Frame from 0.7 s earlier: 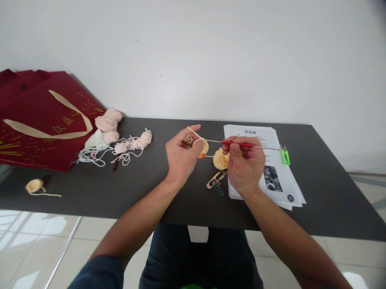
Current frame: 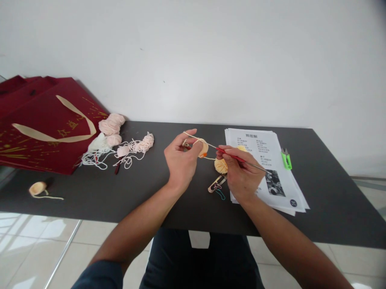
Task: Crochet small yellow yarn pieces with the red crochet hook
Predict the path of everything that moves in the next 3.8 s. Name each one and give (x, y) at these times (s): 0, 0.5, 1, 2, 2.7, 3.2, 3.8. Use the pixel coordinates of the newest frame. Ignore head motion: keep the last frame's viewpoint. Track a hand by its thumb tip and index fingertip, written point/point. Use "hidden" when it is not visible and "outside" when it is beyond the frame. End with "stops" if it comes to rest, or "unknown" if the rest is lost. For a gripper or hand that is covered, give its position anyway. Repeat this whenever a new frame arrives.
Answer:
red crochet hook: (230, 156) (237, 149) (235, 150) (235, 148) (246, 149) (232, 143) (228, 159)
left hand: (201, 141)/(196, 131) (203, 142)/(199, 133) (202, 143)/(200, 137) (210, 146)/(206, 129) (207, 147)/(208, 132) (211, 147)/(210, 136) (211, 143)/(205, 128)
right hand: (223, 153)/(226, 152) (229, 148)/(234, 147) (227, 149)/(231, 149) (227, 148)/(230, 146) (236, 146)/(243, 146) (228, 142)/(230, 142) (220, 158)/(222, 152)

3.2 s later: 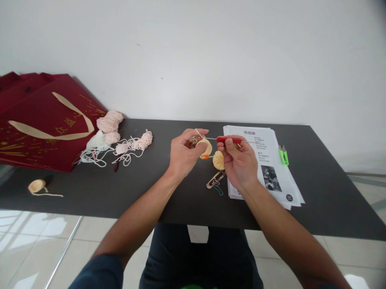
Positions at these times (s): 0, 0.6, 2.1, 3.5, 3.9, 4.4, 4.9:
red crochet hook: (229, 140) (225, 155) (229, 140) (241, 139) (242, 138) (250, 136) (244, 141)
yellow crochet piece with orange stitch marker: (206, 149) (204, 148) (201, 149) (225, 147) (230, 148) (239, 148) (234, 152)
left hand: (209, 144)/(207, 133) (209, 139)/(203, 125) (211, 146)/(208, 141) (199, 155)/(211, 132) (191, 143)/(203, 135) (184, 157)/(199, 143) (178, 140)/(182, 137)
right hand: (226, 138)/(227, 139) (218, 154)/(219, 148) (228, 140)/(228, 140) (227, 140)/(236, 137) (231, 138)/(239, 137) (243, 137)/(248, 135) (232, 142)/(239, 140)

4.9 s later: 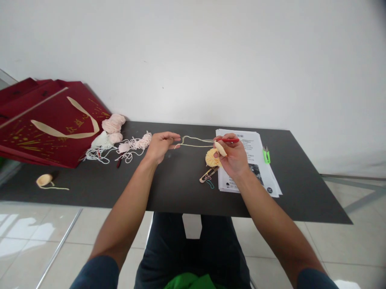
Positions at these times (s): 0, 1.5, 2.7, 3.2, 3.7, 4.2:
red crochet hook: (228, 140) (222, 144) (226, 138) (227, 140) (222, 147) (216, 153)
yellow crochet piece with orange stitch marker: (220, 149) (209, 148) (202, 146) (201, 146) (199, 145) (197, 144)
left hand: (175, 140)/(179, 138) (202, 147)/(210, 140) (203, 141)/(199, 128) (201, 140)/(198, 127) (199, 138)/(195, 128) (197, 138)/(193, 129)
right hand: (218, 141)/(225, 139) (209, 142)/(217, 141) (217, 138)/(224, 137) (215, 140)/(224, 139) (211, 145)/(216, 143) (206, 151)/(207, 149)

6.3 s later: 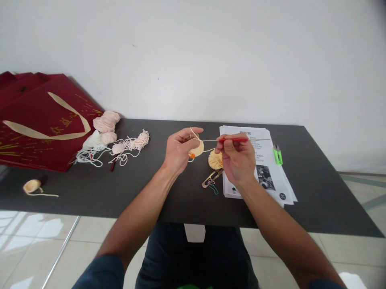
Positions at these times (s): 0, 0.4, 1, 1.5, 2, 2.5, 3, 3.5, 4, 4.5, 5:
red crochet hook: (233, 140) (224, 140) (224, 144) (226, 143) (223, 148) (233, 141) (232, 143) (222, 141) (221, 142) (230, 143) (234, 145)
left hand: (203, 143)/(202, 132) (204, 142)/(201, 131) (204, 138)/(200, 127) (205, 140)/(201, 127) (203, 138)/(201, 127) (202, 143)/(202, 129) (196, 147)/(203, 139) (208, 143)/(208, 139) (207, 144)/(205, 131) (206, 144)/(203, 129) (203, 142)/(200, 130)
right hand: (226, 140)/(228, 141) (219, 137)/(219, 136) (215, 141)/(214, 139) (216, 141)/(218, 140) (214, 145)/(215, 141) (223, 140)/(228, 140) (223, 143)/(227, 143) (219, 139)/(219, 139) (218, 139)/(218, 140) (221, 141)/(226, 142) (223, 143)/(229, 143)

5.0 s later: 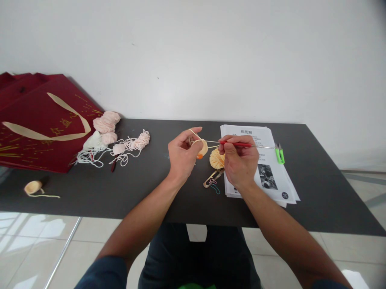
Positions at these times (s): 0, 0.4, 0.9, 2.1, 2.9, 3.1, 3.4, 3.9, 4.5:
red crochet hook: (236, 144) (236, 145) (229, 152) (233, 148) (229, 139) (226, 140) (226, 141) (226, 150) (235, 141)
left hand: (204, 141)/(201, 129) (203, 140)/(200, 130) (202, 138)/(197, 130) (203, 141)/(199, 126) (209, 144)/(208, 135) (208, 144)/(207, 133) (208, 141)/(205, 131) (207, 139)/(203, 126) (204, 143)/(203, 126)
right hand: (225, 142)/(231, 142) (224, 142)/(230, 144) (219, 148)/(222, 148) (220, 145)/(225, 145) (225, 138)/(228, 139) (221, 137)/(223, 138) (219, 141)/(221, 140) (215, 146)/(218, 142) (226, 140)/(230, 140)

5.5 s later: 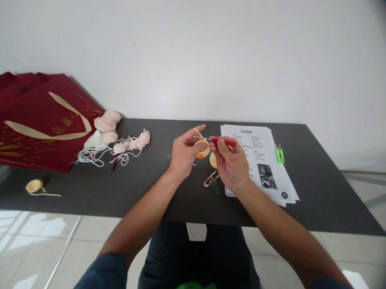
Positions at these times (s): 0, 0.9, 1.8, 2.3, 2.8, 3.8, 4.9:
red crochet hook: (223, 141) (230, 141) (232, 146) (222, 156) (234, 143) (226, 139) (230, 142)
left hand: (210, 143)/(205, 126) (206, 144)/(201, 126) (203, 141)/(197, 127) (205, 138)/(197, 126) (209, 144)/(204, 127) (208, 143)/(204, 130) (208, 142)/(204, 127)
right hand: (220, 139)/(220, 139) (221, 140)/(226, 140) (220, 145)/(225, 145) (212, 152)/(211, 149) (223, 142)/(228, 141) (221, 137)/(223, 138) (222, 141)/(226, 139)

